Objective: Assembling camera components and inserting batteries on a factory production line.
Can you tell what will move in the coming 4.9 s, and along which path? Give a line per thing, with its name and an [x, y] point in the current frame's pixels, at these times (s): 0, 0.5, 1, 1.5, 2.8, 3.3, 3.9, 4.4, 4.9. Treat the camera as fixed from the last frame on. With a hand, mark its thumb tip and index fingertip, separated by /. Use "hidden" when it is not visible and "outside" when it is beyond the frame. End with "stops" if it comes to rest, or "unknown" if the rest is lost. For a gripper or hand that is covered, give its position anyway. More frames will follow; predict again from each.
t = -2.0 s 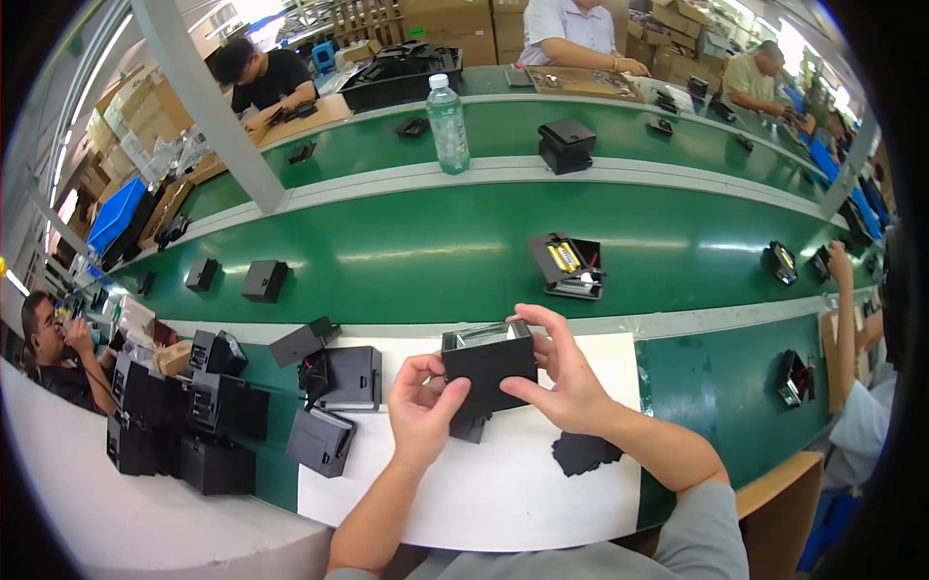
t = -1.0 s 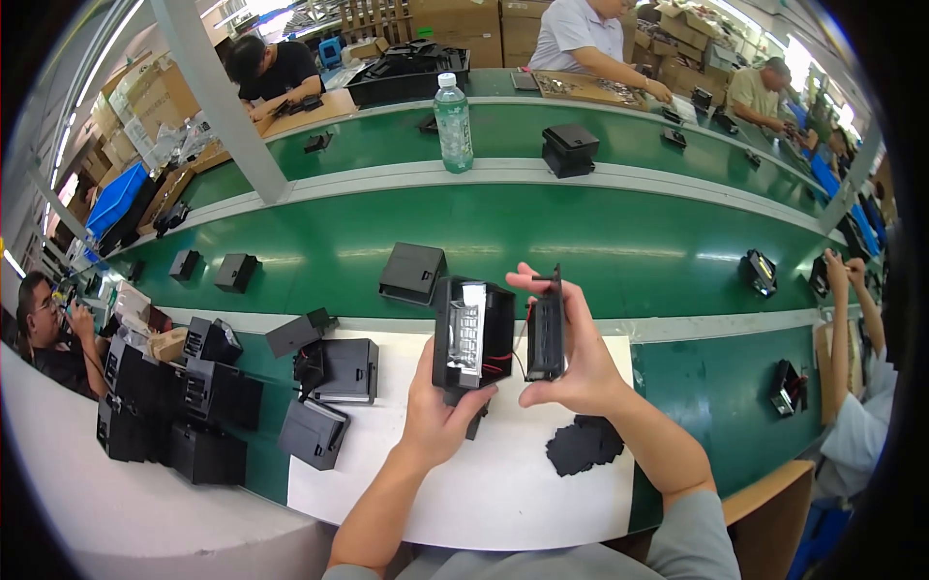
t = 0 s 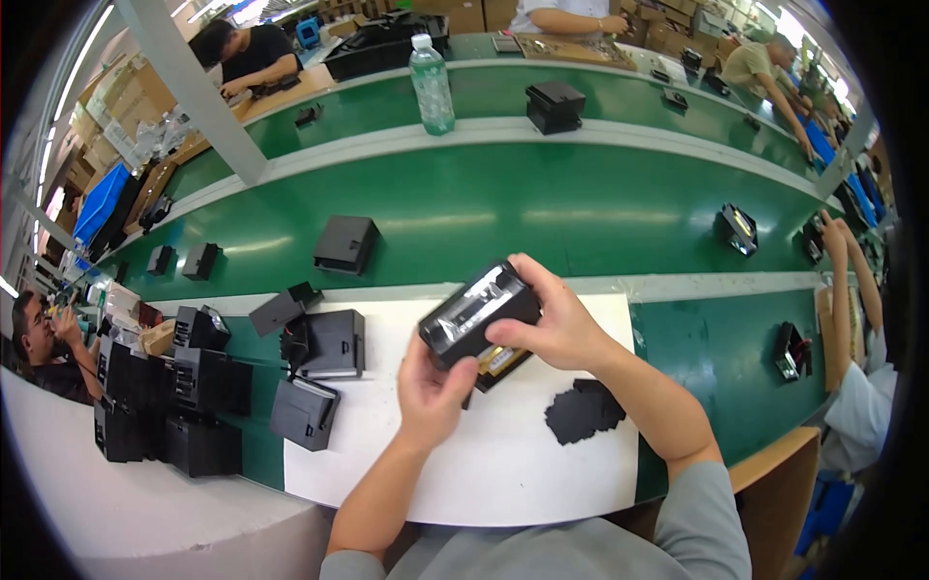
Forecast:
black plastic camera flash unit: [480, 322] [489, 317] [497, 328] [490, 325] [483, 342] [495, 267] [316, 278] stops
black plastic camera flash unit: [736, 229] [736, 229] [736, 229] [736, 229] [736, 229] [736, 229] [578, 226] [483, 332] [466, 343]
flat black battery cover: hidden [564, 423] [558, 406] [551, 405] [487, 344] hidden hidden hidden hidden
left hand: [469, 360]/[452, 312] [467, 341]/[463, 303] [465, 343]/[449, 317] [434, 331]/[434, 322] [449, 329]/[434, 337] [458, 244]/[443, 260] [463, 258]/[446, 220] [478, 351]/[456, 291] [489, 360]/[473, 313]
right hand: [486, 341]/[484, 273] [582, 432]/[571, 401] [569, 412]/[575, 392] [563, 392]/[560, 373] [497, 360]/[502, 260] [548, 301]/[544, 198] [587, 241]/[566, 178] [509, 371]/[515, 244] [494, 357]/[490, 259]

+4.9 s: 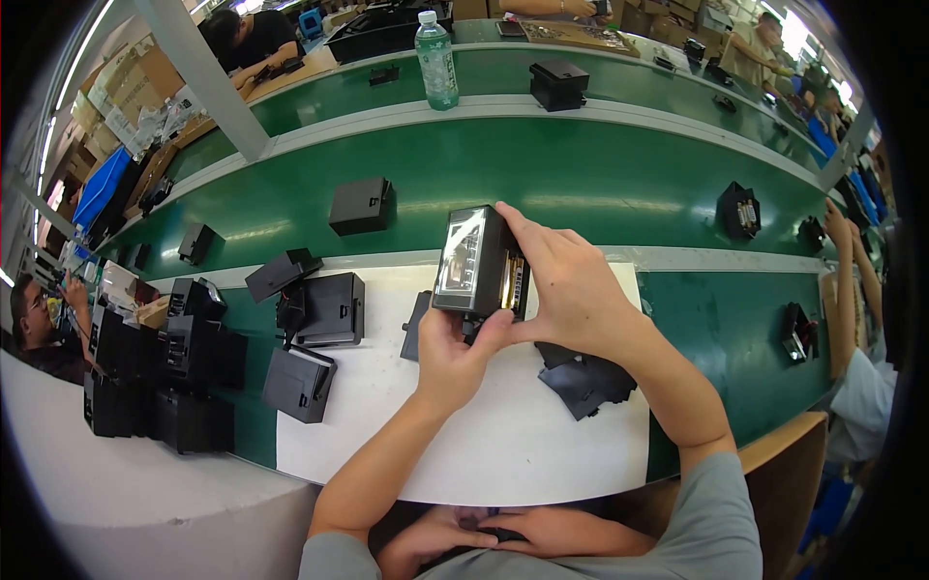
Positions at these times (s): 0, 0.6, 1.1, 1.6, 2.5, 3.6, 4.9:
black plastic camera flash unit: [479, 265] [503, 278] [486, 276] [486, 284] [485, 267] [499, 275] [431, 138]
black plastic camera flash unit: [739, 212] [739, 212] [739, 212] [739, 212] [739, 212] [739, 212] [444, 185]
flat black battery cover: [555, 352] [555, 352] [561, 337] [577, 321] [498, 315] [504, 309] hidden
left hand: [497, 322]/[480, 275] [489, 317]/[458, 263] [428, 271]/[430, 264] [433, 292]/[432, 282] [441, 313]/[432, 310] [480, 332]/[442, 297] [460, 345]/[463, 305]
right hand: [502, 321]/[499, 212] [500, 299]/[509, 240] [581, 359]/[563, 328] [592, 343]/[585, 322] [527, 336]/[520, 322] [516, 358]/[500, 315] [462, 217]/[453, 162]

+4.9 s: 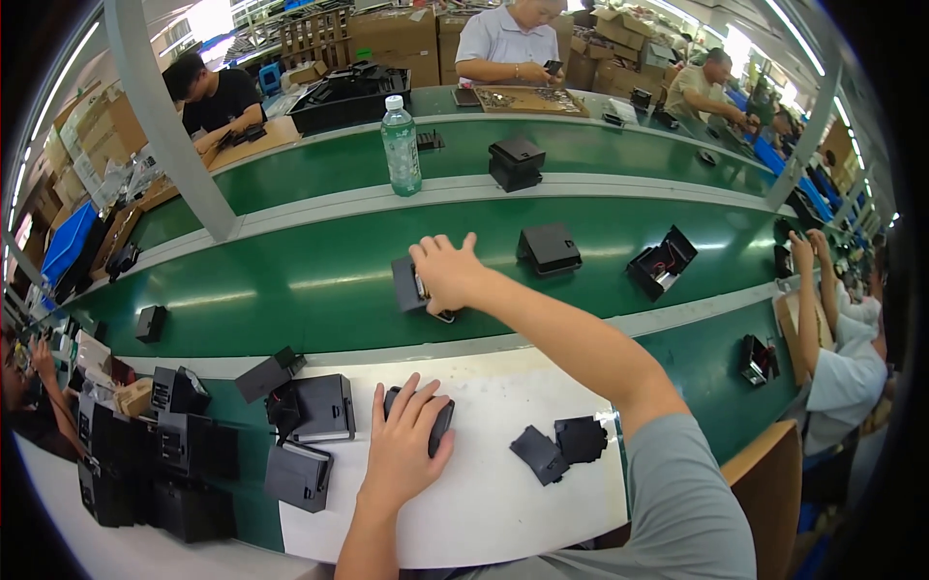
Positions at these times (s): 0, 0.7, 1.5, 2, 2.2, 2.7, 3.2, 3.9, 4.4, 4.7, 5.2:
black plastic camera flash unit: [417, 284] [452, 359] [460, 375] [464, 389] [464, 383] [470, 380] [476, 385] [547, 281] [518, 279] stops
black plastic camera flash unit: [662, 262] [662, 262] [662, 262] [662, 262] [662, 262] [662, 262] [662, 262] [424, 295] [408, 282] [447, 332] [454, 369]
flat black battery cover: [539, 454] [539, 454] [539, 454] [535, 460] [512, 419] [470, 401] [478, 404] hidden hidden hidden hidden
left hand: [446, 432]/[446, 399] [454, 413]/[412, 354] [456, 414]/[425, 367] [416, 406]/[406, 402] [414, 404]/[405, 405] [435, 406]/[415, 399] [453, 409]/[426, 396] [440, 325]/[403, 296] [412, 324]/[379, 284] [446, 361]/[422, 296] [438, 411]/[412, 366]
right hand: [432, 307]/[421, 254] [468, 423]/[471, 311] [491, 404]/[496, 331] [545, 466]/[533, 444] [531, 425]/[521, 413] [502, 403]/[490, 386] [487, 406]/[492, 323] [542, 270]/[559, 236] [439, 295]/[415, 235] [493, 374]/[457, 288] [481, 419]/[475, 317]

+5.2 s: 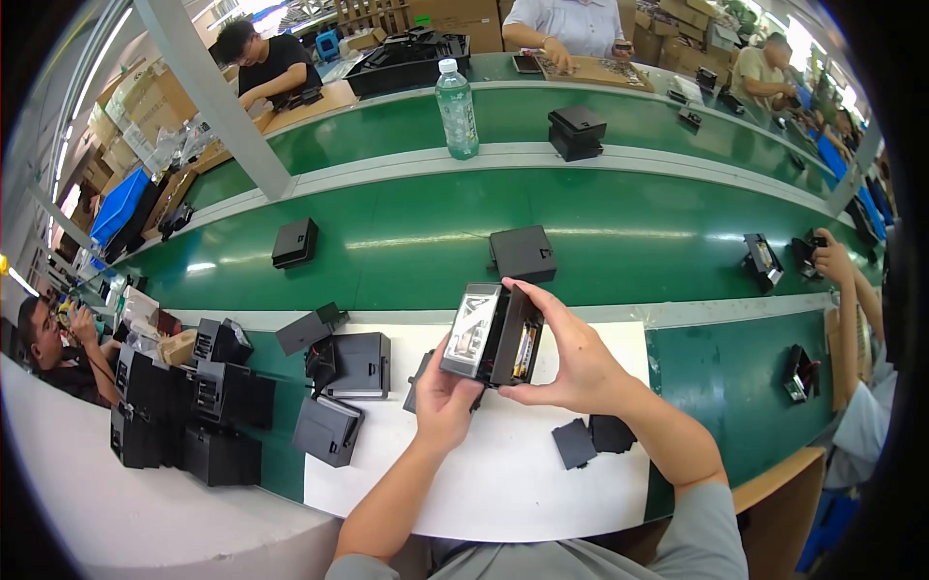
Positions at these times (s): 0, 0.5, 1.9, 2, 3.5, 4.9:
black plastic camera flash unit: [492, 335] [488, 344] [494, 356] [492, 358] [266, 263] [266, 263]
black plastic camera flash unit: [762, 261] [762, 261] [762, 261] [762, 261] [567, 296] [522, 353]
flat black battery cover: [573, 444] [573, 444] [511, 391] [509, 392] hidden hidden
left hand: [473, 377]/[453, 328] [487, 387]/[468, 343] [442, 375]/[441, 371] [441, 375]/[439, 372] [534, 363]/[529, 300] [512, 401]/[492, 347]
right hand: [514, 391]/[519, 283] [505, 375]/[504, 298] [549, 414]/[542, 408] [546, 415]/[539, 409] [556, 306]/[560, 236] [520, 396]/[520, 311]

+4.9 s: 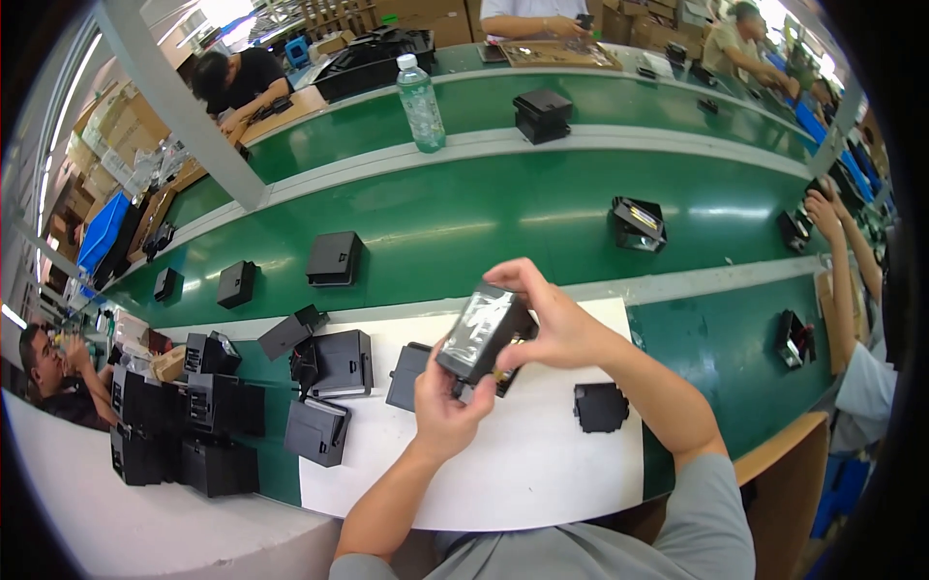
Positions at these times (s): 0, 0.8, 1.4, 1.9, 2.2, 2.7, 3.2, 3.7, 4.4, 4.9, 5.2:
black plastic camera flash unit: [486, 335] [454, 347] [428, 343] [445, 336] [561, 219] [324, 261] stops
black plastic camera flash unit: [639, 223] [639, 223] [639, 223] [639, 223] [639, 223] [423, 245] [378, 322] [364, 338] [380, 338] [388, 342] [422, 353]
flat black battery cover: [599, 407] [589, 403] [471, 370] [504, 358] hidden hidden hidden hidden hidden hidden hidden
left hand: [490, 386]/[464, 333] [444, 366]/[429, 346] [433, 375]/[414, 360] [476, 382]/[453, 347] [480, 373]/[475, 354] [436, 353]/[411, 324] [435, 362]/[371, 316] [436, 354]/[360, 325] [448, 361]/[391, 315] [451, 379]/[408, 322] [446, 375]/[416, 325]
right hand: [495, 380]/[488, 294] [614, 414]/[605, 398] [511, 383]/[487, 379] [533, 346]/[521, 290] [593, 217]/[592, 198] [466, 275]/[433, 221] [462, 350]/[456, 287] [442, 372]/[447, 294] [450, 366]/[462, 288] [440, 392]/[463, 271] [450, 380]/[458, 290]

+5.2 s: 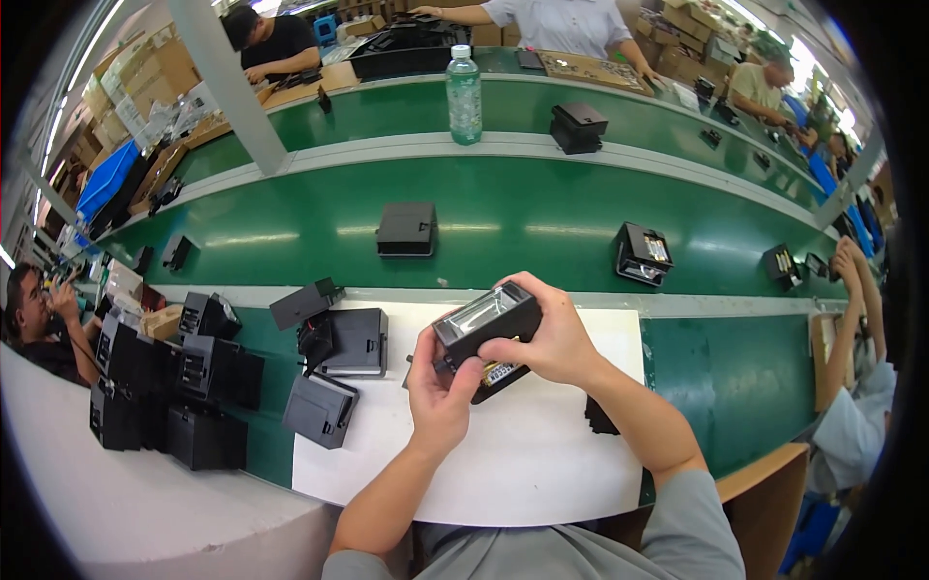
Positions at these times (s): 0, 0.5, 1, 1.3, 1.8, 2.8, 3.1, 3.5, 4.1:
black plastic camera flash unit: [488, 333] [506, 338] [528, 351] [518, 330] [516, 322] [584, 215] [561, 211] stops
black plastic camera flash unit: [642, 254] [642, 254] [642, 254] [642, 254] [642, 254] [642, 254] [436, 243] [402, 291] [453, 308]
flat black battery cover: [599, 415] [599, 415] [609, 406] [599, 396] [522, 341] hidden hidden hidden hidden
left hand: [475, 364]/[449, 311] [443, 347]/[435, 323] [452, 355]/[450, 346] [459, 353]/[449, 335] [489, 361]/[464, 333] [495, 367]/[485, 331] [483, 341]/[465, 304] [456, 333]/[395, 286] [469, 350]/[424, 299]
right hand: [482, 369]/[493, 282] [604, 431]/[606, 397] [611, 405]/[608, 381] [615, 394]/[606, 378] [542, 339]/[536, 323] [583, 205]/[587, 177] [447, 263]/[449, 212] [461, 257]/[440, 252] [483, 360]/[476, 269]

